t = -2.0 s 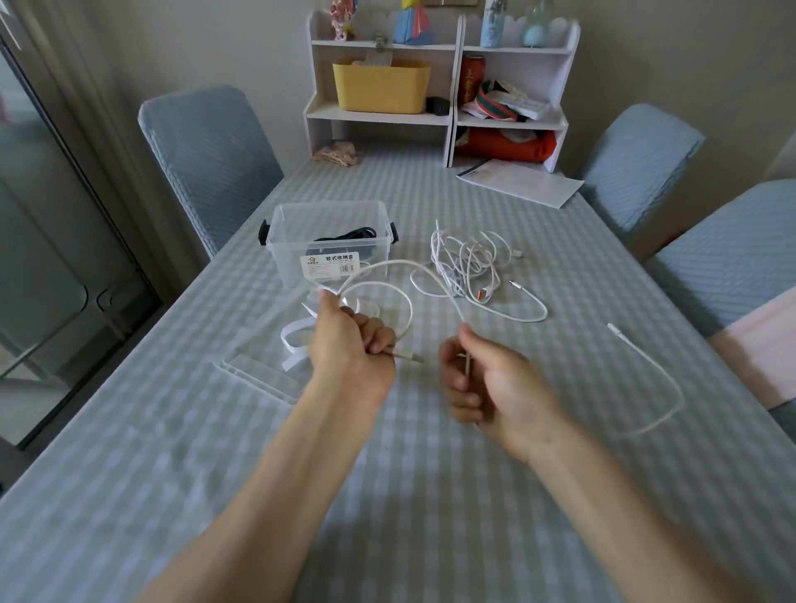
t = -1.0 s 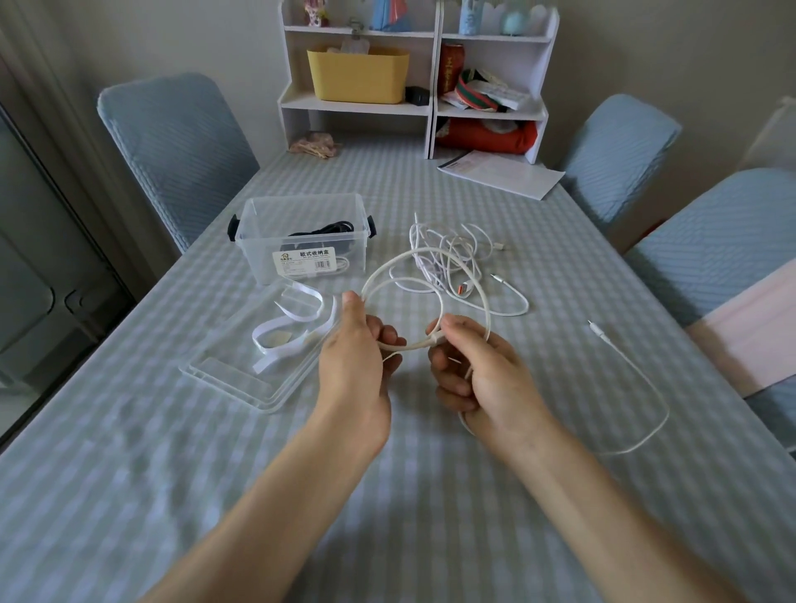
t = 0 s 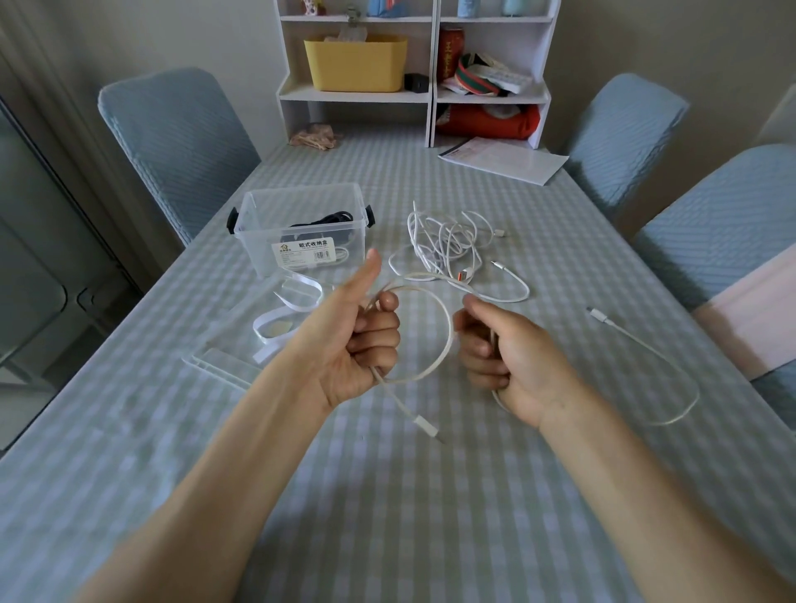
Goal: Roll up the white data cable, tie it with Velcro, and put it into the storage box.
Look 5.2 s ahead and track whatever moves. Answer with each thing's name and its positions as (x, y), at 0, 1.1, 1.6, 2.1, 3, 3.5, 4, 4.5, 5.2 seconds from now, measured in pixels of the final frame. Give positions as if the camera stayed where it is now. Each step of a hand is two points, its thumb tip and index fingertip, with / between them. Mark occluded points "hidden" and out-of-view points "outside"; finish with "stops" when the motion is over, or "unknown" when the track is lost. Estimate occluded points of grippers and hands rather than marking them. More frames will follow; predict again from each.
white data cable: (413, 329) (365, 306) (353, 317) (417, 343) (418, 364) (423, 354) (431, 359) (431, 352) (431, 337)
left hand: (385, 252)/(382, 304) (330, 261)/(314, 307) (336, 272)/(328, 300) (412, 292)/(395, 330) (398, 285)/(424, 346) (409, 308)/(416, 334) (413, 335)/(394, 349) (420, 314)/(403, 325) (415, 294)/(389, 332)
right hand: (462, 301)/(456, 328) (420, 333)/(421, 326) (433, 342)/(440, 359) (438, 321)/(435, 312) (445, 335)/(424, 331) (432, 325)/(450, 348) (439, 334)/(443, 338) (444, 353)/(458, 353) (443, 326)/(469, 343)

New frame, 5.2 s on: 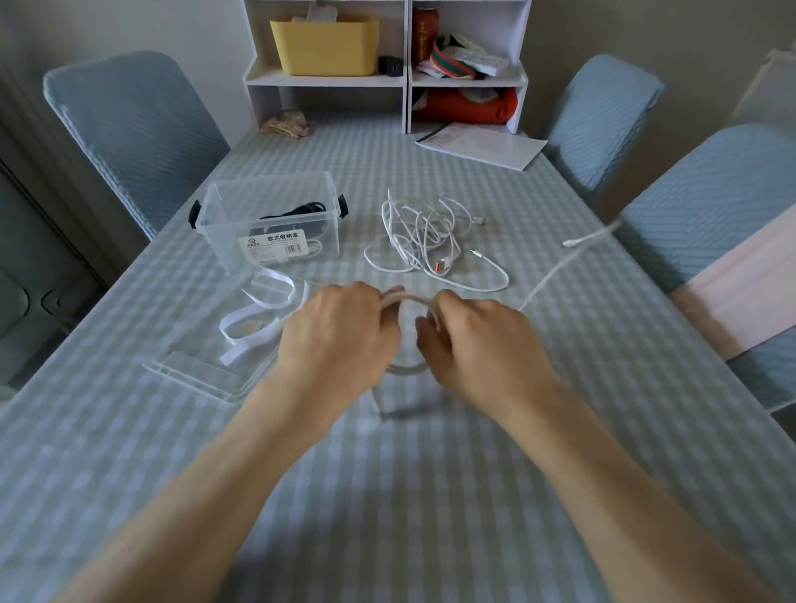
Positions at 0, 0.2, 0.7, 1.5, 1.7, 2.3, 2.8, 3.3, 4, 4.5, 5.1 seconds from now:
white data cable: (407, 332) (404, 330) (402, 349) (396, 338) (388, 325) (342, 290) (353, 307) (403, 320) (404, 358) (408, 367) (417, 361)
left hand: (389, 287)/(362, 328) (388, 297)/(371, 343) (411, 294)/(373, 317) (400, 279)/(367, 329) (371, 270)/(358, 324) (308, 271)/(317, 301) (326, 273)/(327, 318) (375, 292)/(367, 337) (380, 338)/(375, 275) (384, 347)/(372, 347) (406, 342)/(401, 345)
right hand: (419, 320)/(446, 336) (419, 306)/(450, 342) (413, 326)/(443, 353) (411, 321)/(450, 348) (401, 321)/(424, 346) (369, 361)/(400, 332) (401, 341)/(423, 349) (415, 320)/(423, 284) (420, 331)/(395, 308) (430, 344)/(413, 335) (423, 325)/(414, 316)

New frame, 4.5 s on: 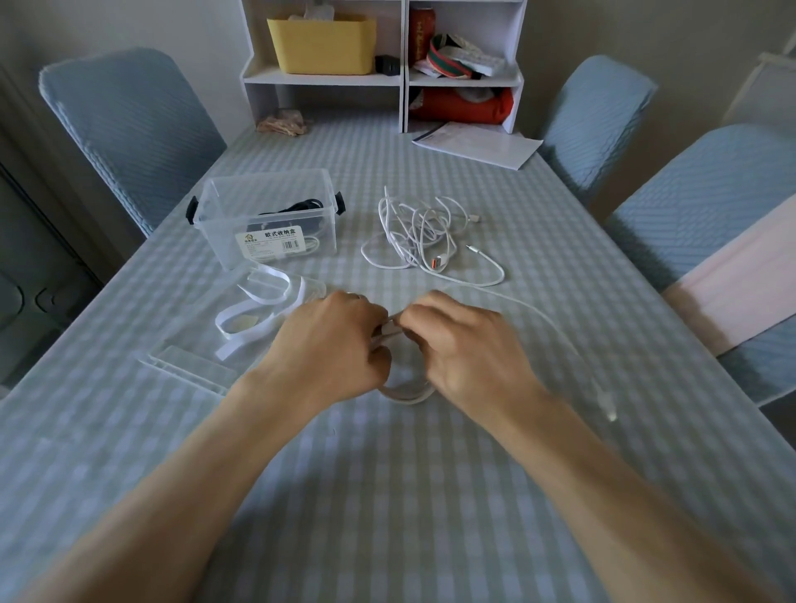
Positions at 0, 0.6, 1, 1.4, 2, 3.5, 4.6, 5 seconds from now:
white data cable: (404, 361) (413, 355) (406, 351) (406, 344) (407, 352) (414, 334) (401, 327) (402, 321)
left hand: (380, 340)/(369, 340) (402, 335)/(397, 338) (411, 325)/(372, 349) (410, 330)/(386, 343) (399, 326)/(368, 347) (391, 310)/(401, 340) (371, 292)/(378, 309) (379, 301)/(363, 311)
right hand: (426, 337)/(409, 328) (419, 319)/(410, 309) (411, 319)/(413, 306) (419, 307)/(424, 302) (412, 318)/(408, 311) (424, 308)/(430, 338) (414, 306)/(444, 336) (423, 298)/(445, 335)

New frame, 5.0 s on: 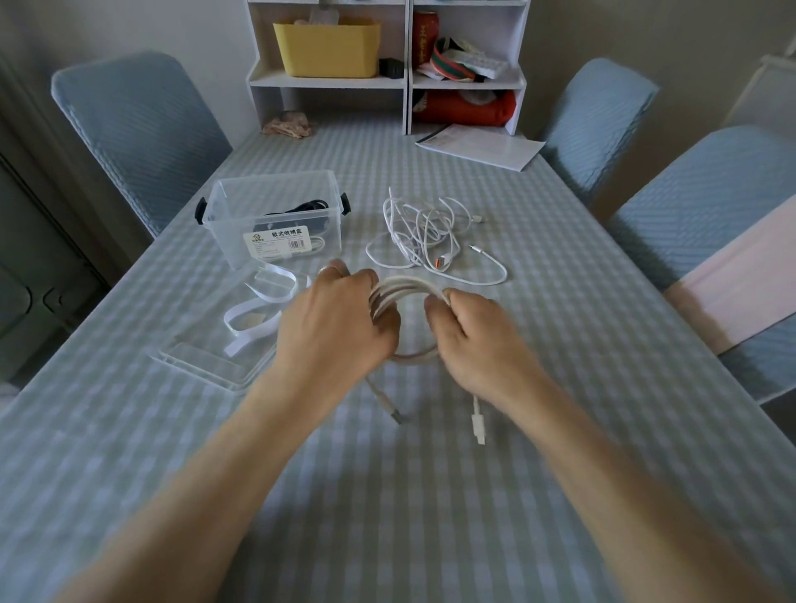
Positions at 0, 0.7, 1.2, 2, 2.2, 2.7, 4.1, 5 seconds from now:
white data cable: (407, 320) (378, 298) (361, 305) (415, 308) (412, 329) (404, 355) (405, 359) (400, 359)
left hand: (385, 300)/(369, 309) (348, 276)/(348, 309) (333, 281)/(332, 314) (396, 303)/(402, 340) (386, 311)/(390, 316) (375, 331)/(378, 336) (405, 339)/(408, 299) (383, 328)/(371, 336)
right hand: (427, 297)/(449, 333) (403, 311)/(426, 278) (381, 384)/(383, 379) (430, 302)/(433, 325) (432, 313)/(438, 335) (421, 329)/(408, 317) (416, 321)/(396, 302) (413, 324)/(426, 335)

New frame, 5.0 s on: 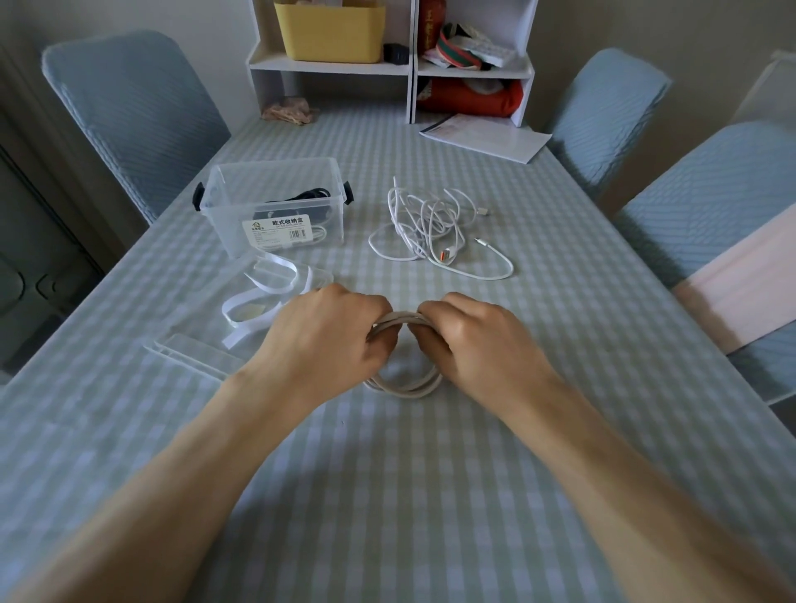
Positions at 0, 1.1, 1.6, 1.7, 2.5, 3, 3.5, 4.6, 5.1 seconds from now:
white data cable: (404, 354) (394, 319) (408, 345) (406, 348) (408, 343) (413, 340) (403, 356) (204, 306) (238, 316)
left hand: (387, 321)/(374, 330) (386, 292)/(372, 328) (395, 325)/(372, 346) (396, 323)/(373, 339) (414, 310)/(390, 318) (392, 335)/(396, 306) (349, 384)/(359, 366) (185, 328)/(173, 332) (241, 336)/(240, 320)
right hand: (418, 318)/(431, 330) (395, 364)/(419, 297) (427, 350)/(443, 324) (420, 355)/(432, 318) (436, 357)/(435, 332) (405, 342)/(413, 313) (428, 373)/(446, 358) (292, 302)/(282, 290) (302, 315)/(299, 318)

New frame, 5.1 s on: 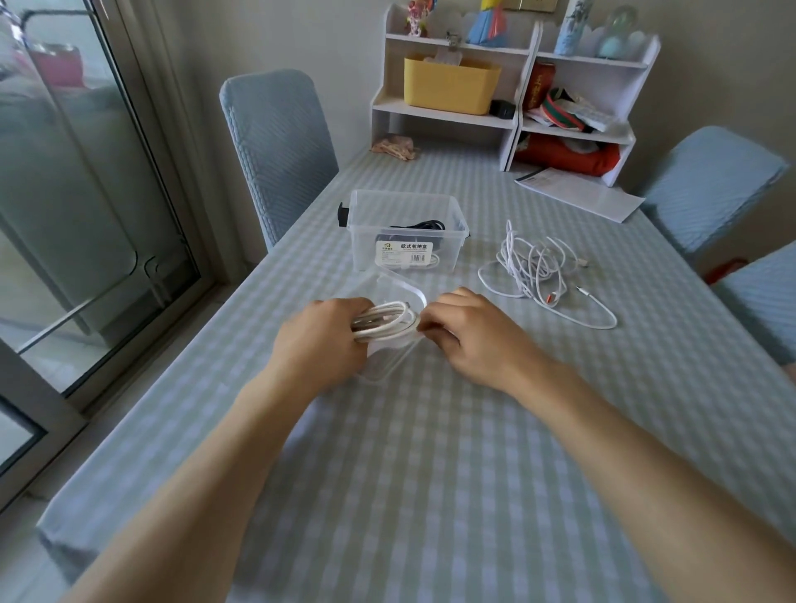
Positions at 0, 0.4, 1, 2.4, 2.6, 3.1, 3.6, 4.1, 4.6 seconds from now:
white data cable: (376, 322) (385, 326) (387, 326) (485, 374) (489, 388) (541, 403) (565, 415) (567, 414) (577, 415)
white Velcro strip: (396, 342) (422, 350) (459, 380) (579, 438) (569, 433) (556, 440) (575, 444) (581, 436) (581, 443)
left hand: (376, 339)/(376, 326) (359, 341)/(365, 333) (371, 343)/(367, 334) (461, 392)/(465, 376) (466, 401)/(468, 386) (513, 394)/(514, 389) (524, 387)/(531, 389) (527, 387)/(532, 384) (540, 397)/(540, 388)
right hand: (429, 331)/(423, 333) (440, 348)/(442, 352) (491, 379)/(490, 385) (561, 427)/(579, 463) (567, 436)/(548, 405) (541, 456)/(547, 364) (563, 459)/(570, 392) (580, 441)/(575, 387) (595, 440)/(586, 440)

